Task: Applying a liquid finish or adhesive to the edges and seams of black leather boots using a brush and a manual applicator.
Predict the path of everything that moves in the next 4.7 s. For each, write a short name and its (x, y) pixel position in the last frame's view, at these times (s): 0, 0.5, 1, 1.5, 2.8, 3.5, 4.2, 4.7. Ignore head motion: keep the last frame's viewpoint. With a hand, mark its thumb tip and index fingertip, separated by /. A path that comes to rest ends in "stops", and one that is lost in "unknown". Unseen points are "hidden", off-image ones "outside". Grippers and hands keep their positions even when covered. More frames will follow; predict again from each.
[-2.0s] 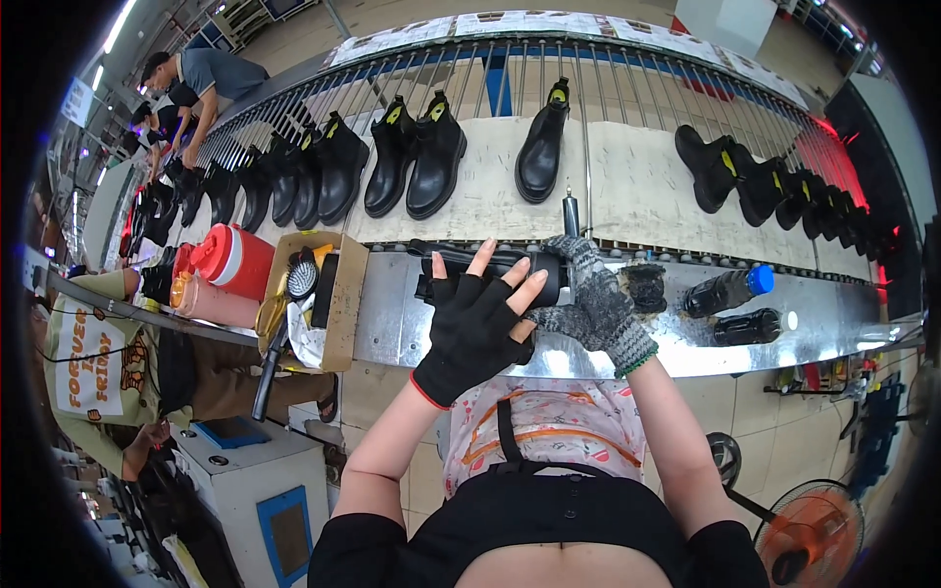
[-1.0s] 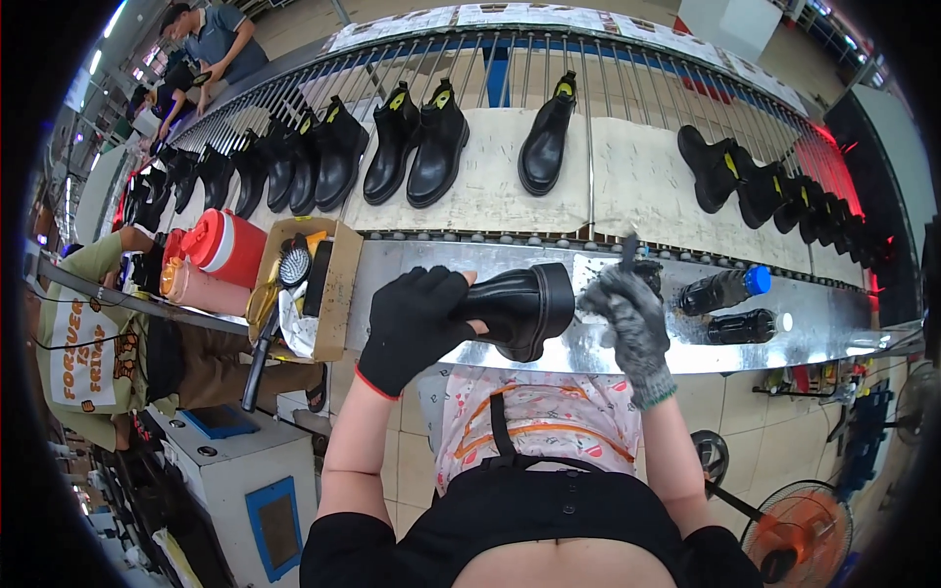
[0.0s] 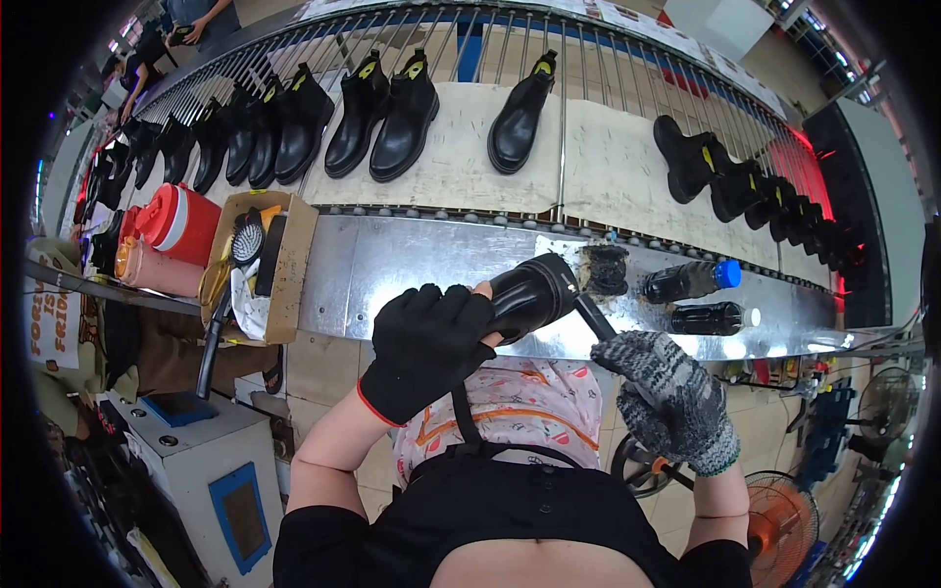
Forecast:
black leather ankle boot: (522, 298) (526, 301) (502, 298) (463, 295) (394, 265) (392, 274) (395, 267) (385, 263)
black pen-shaped applicator: (600, 323) (588, 330) (643, 251) (532, 209) (586, 345) (600, 338) (606, 334) (608, 320)
left hand: (488, 338)/(485, 289) (487, 341)/(487, 293) (470, 325)/(461, 281) (423, 317)/(419, 265) (347, 233)/(312, 204) (339, 245)/(306, 225) (351, 236)/(317, 201) (496, 303)/(507, 273)
right hand: (633, 392)/(607, 350) (617, 397)/(594, 352) (656, 328)/(637, 291) (502, 323)/(511, 236) (582, 357)/(595, 330) (586, 355)/(599, 337) (584, 343)/(590, 336) (586, 329)/(591, 327)

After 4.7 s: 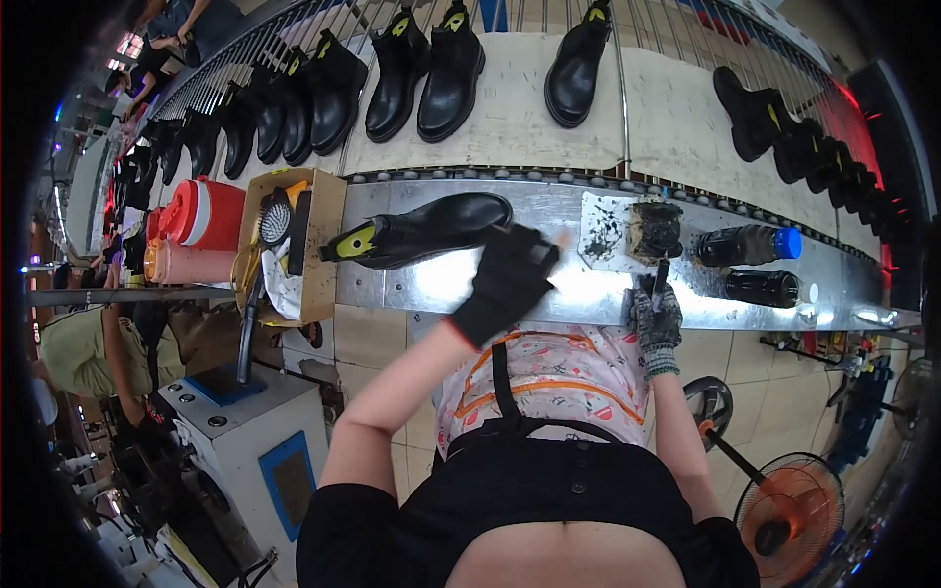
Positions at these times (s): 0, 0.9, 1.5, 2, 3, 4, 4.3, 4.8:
black leather ankle boot: (419, 232) (426, 229) (637, 90) (667, 100) stops
black leather ankle boot: (576, 69) (576, 69) (576, 69) (604, 51) (485, 218) (498, 246) stops
black pen-shaped applicator: (660, 284) (659, 286) (645, 287) (642, 307) (659, 291) (670, 260) (607, 233) (580, 221)
left hand: (541, 269)/(552, 237) (390, 246)/(366, 194) (633, 50)/(609, 32) (617, 89)/(581, 46) (501, 285)/(465, 236) (413, 156)/(469, 230) (433, 162)/(481, 241) (420, 164)/(476, 241)
right hand: (638, 293)/(643, 290) (637, 292)/(641, 289) (627, 295)/(634, 286) (621, 308)/(627, 298) (641, 303)/(650, 293) (690, 294)/(690, 265) (625, 316)/(617, 259) (602, 329)/(592, 254)

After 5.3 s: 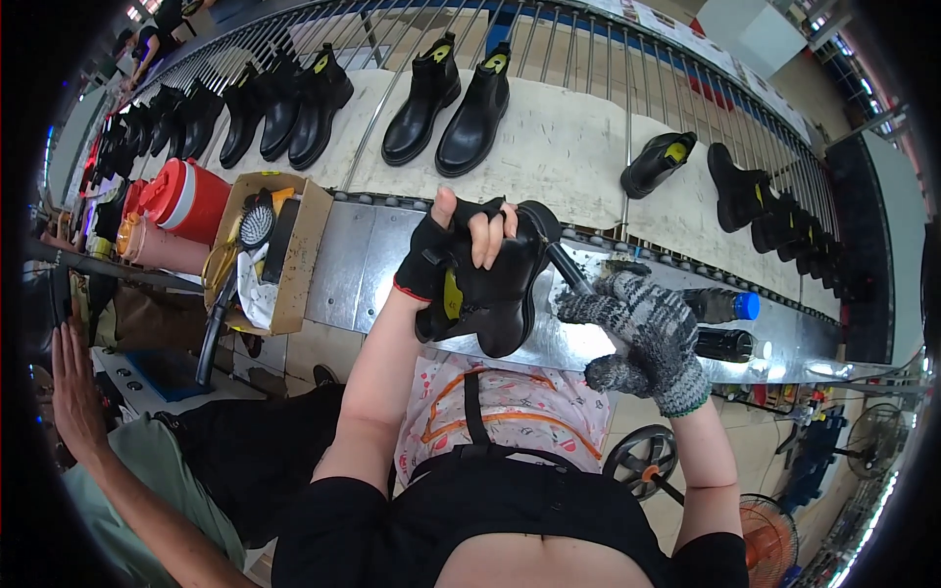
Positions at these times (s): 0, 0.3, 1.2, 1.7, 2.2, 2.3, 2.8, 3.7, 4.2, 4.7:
black leather ankle boot: (493, 282) (471, 271) (451, 258) (462, 248) (486, 245) (484, 245) (486, 251) (490, 286) (513, 308) (528, 310)
black pen-shaped applicator: (570, 272) (541, 272) (516, 293) (542, 320) (564, 328) (568, 329) (583, 324) (589, 317) (582, 321) (578, 345)
left hand: (431, 187)/(466, 265) (394, 174)/(432, 241) (367, 170)/(402, 217) (381, 151)/(417, 186) (444, 149)/(457, 162) (447, 149)/(452, 160) (453, 163)/(430, 156) (469, 263)/(412, 244) (481, 326)/(438, 278) (498, 355)/(491, 310)
right hand: (574, 373)/(575, 307) (542, 372)/(539, 302) (533, 359)/(525, 320) (555, 374)/(550, 343) (573, 335)/(561, 330) (576, 336)/(566, 331) (591, 333)/(582, 325) (595, 328)/(586, 319) (595, 338)/(582, 330) (593, 375)/(579, 364)

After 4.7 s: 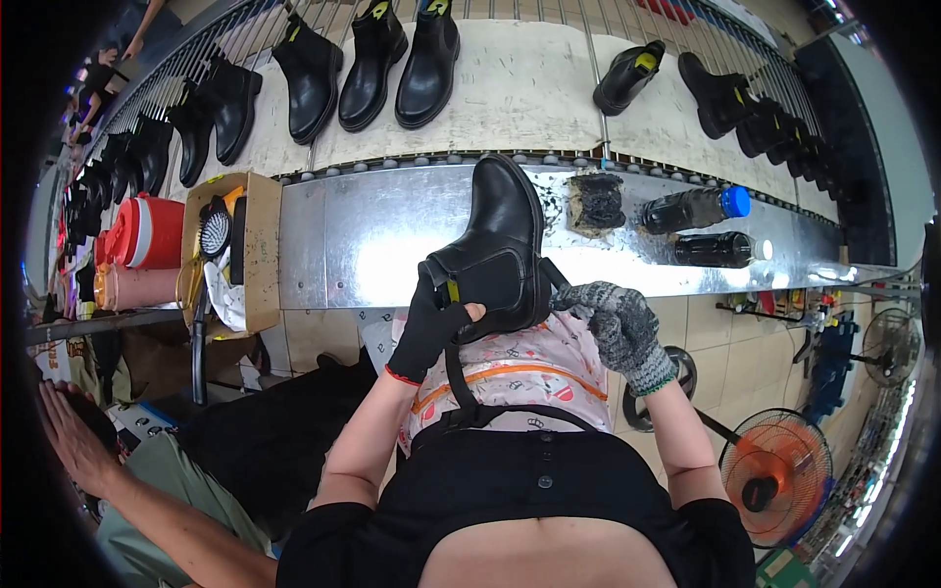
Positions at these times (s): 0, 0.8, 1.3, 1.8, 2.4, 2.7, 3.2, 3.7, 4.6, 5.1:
black leather ankle boot: (494, 253) (519, 237) (495, 232) (498, 197) (537, 152) (547, 70) (538, 66) (555, 69) stops
black pen-shaped applicator: (559, 281) (610, 310) (685, 243) (620, 132) (677, 172) (604, 272) (568, 291) (551, 233) (593, 277) (550, 223)
left hand: (475, 307)/(460, 260) (510, 268)/(505, 244) (466, 270)/(479, 249) (455, 291)/(432, 226) (488, 214)/(463, 165) (516, 89)/(492, 70) (552, 69)/(527, 45) (556, 237)/(557, 247) (575, 300)/(562, 285) (543, 240)/(536, 204)
right hand: (582, 312)/(565, 302) (635, 392)/(611, 349) (679, 294)/(674, 253) (559, 183)/(591, 146) (636, 195)/(637, 169) (593, 285)/(606, 256) (570, 306)/(578, 286) (576, 273)/(585, 238) (606, 284)/(613, 278) (531, 279)/(546, 223)

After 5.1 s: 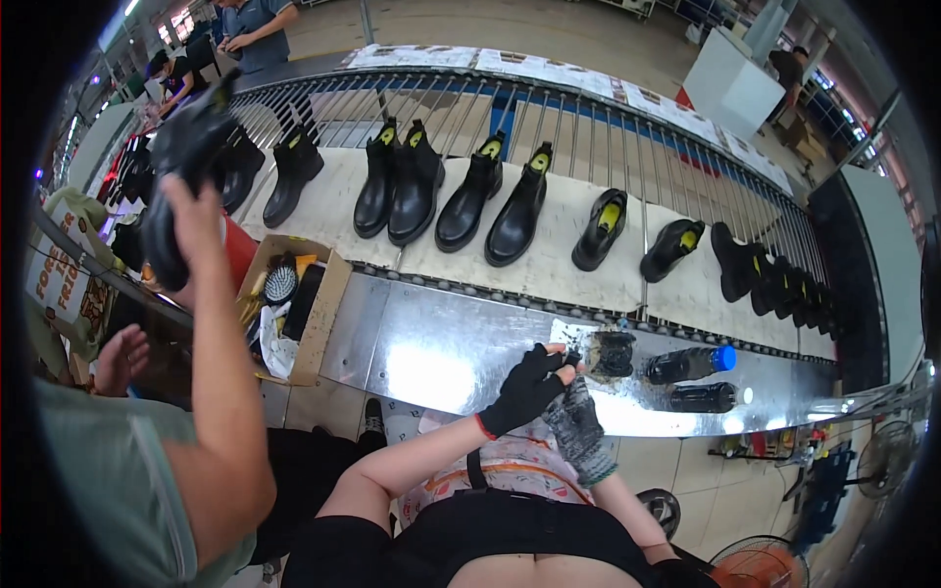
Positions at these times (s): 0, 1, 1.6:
black leather ankle boot: (519, 210) (515, 209) (473, 341)
black pen-shaped applicator: (572, 363) (596, 404) (600, 394)
left hand: (564, 375)/(564, 347) (531, 214)/(507, 198) (480, 353)/(451, 330)
right hand: (548, 404)/(569, 363) (578, 406)/(587, 403) (580, 407)/(587, 395)

